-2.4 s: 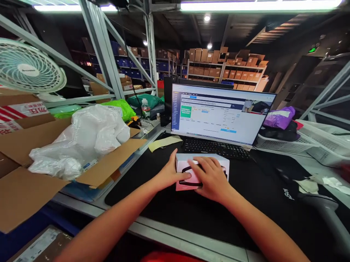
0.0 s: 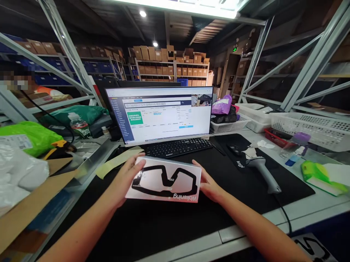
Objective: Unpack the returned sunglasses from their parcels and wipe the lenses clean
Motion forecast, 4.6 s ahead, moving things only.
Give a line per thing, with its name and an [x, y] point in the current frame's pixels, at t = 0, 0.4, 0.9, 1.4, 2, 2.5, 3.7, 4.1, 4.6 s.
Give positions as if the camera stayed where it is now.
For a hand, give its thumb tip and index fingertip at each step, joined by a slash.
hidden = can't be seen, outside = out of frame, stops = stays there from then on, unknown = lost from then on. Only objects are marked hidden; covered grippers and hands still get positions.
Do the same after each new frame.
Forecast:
silver sunglasses box sleeve: [166, 180] [163, 192] [159, 184] [162, 188] [161, 191] [151, 188] [162, 194] [164, 191] [165, 193]
left hand: [145, 156]/[146, 153] [145, 174]/[149, 178] [187, 203]/[187, 168] [176, 210]/[184, 171] [175, 219]/[184, 178] [178, 203]/[176, 166] [169, 219]/[182, 180] [160, 210]/[171, 169] [170, 214]/[177, 174]
right hand: [199, 187]/[191, 160] [190, 187]/[184, 170] [187, 192]/[186, 168] [185, 225]/[177, 184] [184, 204]/[176, 191] [182, 206]/[184, 169] [188, 209]/[177, 193] [185, 209]/[182, 186] [186, 224]/[177, 189]

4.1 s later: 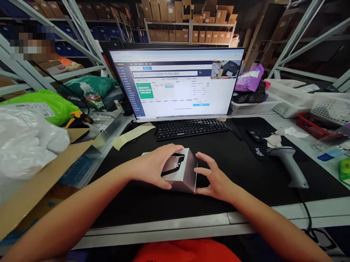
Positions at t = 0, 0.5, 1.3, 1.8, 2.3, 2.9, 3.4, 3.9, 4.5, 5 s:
silver sunglasses box sleeve: [174, 170] [175, 172] [175, 173] [175, 176] [165, 178] [168, 176] [169, 180] [164, 182] [146, 185] [114, 152]
silver inner box tray: hidden hidden hidden [195, 186] [196, 180] [206, 174] hidden hidden [225, 177] [212, 154]
clear plastic wrap: hidden hidden hidden hidden [196, 179] [205, 174] hidden hidden [223, 174] [212, 149]
left hand: [170, 187]/[182, 149] [180, 193]/[188, 154] [180, 197]/[190, 158] [186, 201]/[194, 164] [174, 199]/[183, 162] [170, 194]/[178, 159] [146, 203]/[158, 156] [133, 216]/[140, 168] [119, 204]/[115, 169] [118, 163]/[75, 128]
right hand: [194, 189]/[193, 168] [194, 201]/[188, 170] [195, 202]/[184, 176] [186, 208]/[190, 183] [193, 201]/[201, 186] [213, 189]/[217, 175] unknown

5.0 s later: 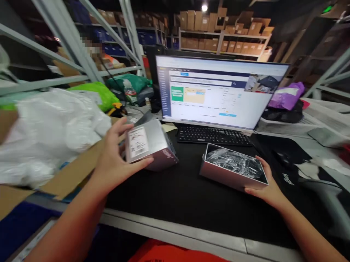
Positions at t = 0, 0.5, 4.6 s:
silver inner box tray: [234, 167] [213, 168] [195, 188]
clear plastic wrap: [234, 162] [218, 162] hidden
left hand: [152, 157]/[127, 119] [157, 146]/[143, 119] [196, 198]/[203, 161]
right hand: [243, 186]/[255, 157] [236, 173]/[228, 157] [80, 116]/[65, 125]

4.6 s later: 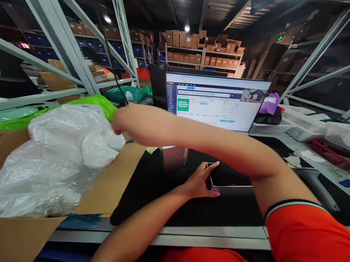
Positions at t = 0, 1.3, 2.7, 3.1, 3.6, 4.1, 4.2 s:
silver sunglasses box sleeve: [175, 160] [175, 160] [175, 160] [175, 160] [175, 148] stops
silver inner box tray: [230, 183] [233, 176] [228, 156] [220, 148] stops
black zippered glasses case: hidden [286, 141] [275, 162] [275, 162] [267, 164] stops
left hand: [219, 198]/[219, 163] [217, 190]/[216, 161] [221, 180]/[210, 152] [198, 176]/[199, 169] [178, 158]/[173, 139] unknown
right hand: [127, 130]/[116, 139] [303, 135]/[304, 141] [236, 164]/[232, 165] [225, 154]/[223, 154] [268, 155]/[270, 152] [274, 151]/[275, 151] [275, 151]/[277, 149]

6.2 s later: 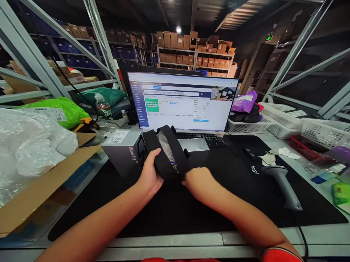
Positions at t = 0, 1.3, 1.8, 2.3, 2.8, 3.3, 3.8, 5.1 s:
black zippered glasses case: [167, 154] [173, 189] [174, 183] [180, 184] stops
grey drawstring pouch: [167, 149] [174, 174] [220, 131] [207, 143] [170, 185] [178, 158] [178, 167] [179, 172]
left hand: [162, 149]/[167, 148] [185, 197]/[185, 185] [181, 196]/[181, 189] [186, 188]/[194, 211] [180, 198]/[179, 168] [174, 177]/[176, 159] [178, 164]/[188, 157] [176, 166]/[182, 168]
right hand: [187, 183]/[192, 184] [185, 181]/[176, 166] [216, 139]/[221, 132] [218, 150]/[215, 137] [184, 179]/[164, 174] [196, 156]/[187, 149] [193, 161]/[185, 161] [192, 174]/[191, 174]

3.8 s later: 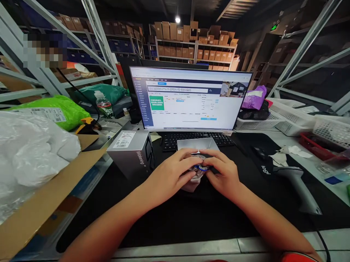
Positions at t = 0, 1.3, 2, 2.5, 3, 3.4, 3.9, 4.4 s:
grey drawstring pouch: [195, 175] [195, 179] [200, 176] [201, 155] [183, 167] [174, 170] [164, 186] [164, 186]
sunglasses in white protective sleeve: hidden hidden [205, 172] [205, 163] [205, 154] [205, 148] [199, 150] [194, 145]
left hand: [194, 170]/[204, 162] [192, 172]/[198, 175] [198, 187]/[200, 184] [194, 170]/[188, 150] [153, 181]/[166, 165] [176, 191]/[174, 161] [187, 161]/[186, 152] [185, 158]/[179, 151]
right hand: [209, 166]/[201, 167] [208, 181]/[207, 181] [210, 174]/[205, 171] [223, 150]/[220, 151] unknown

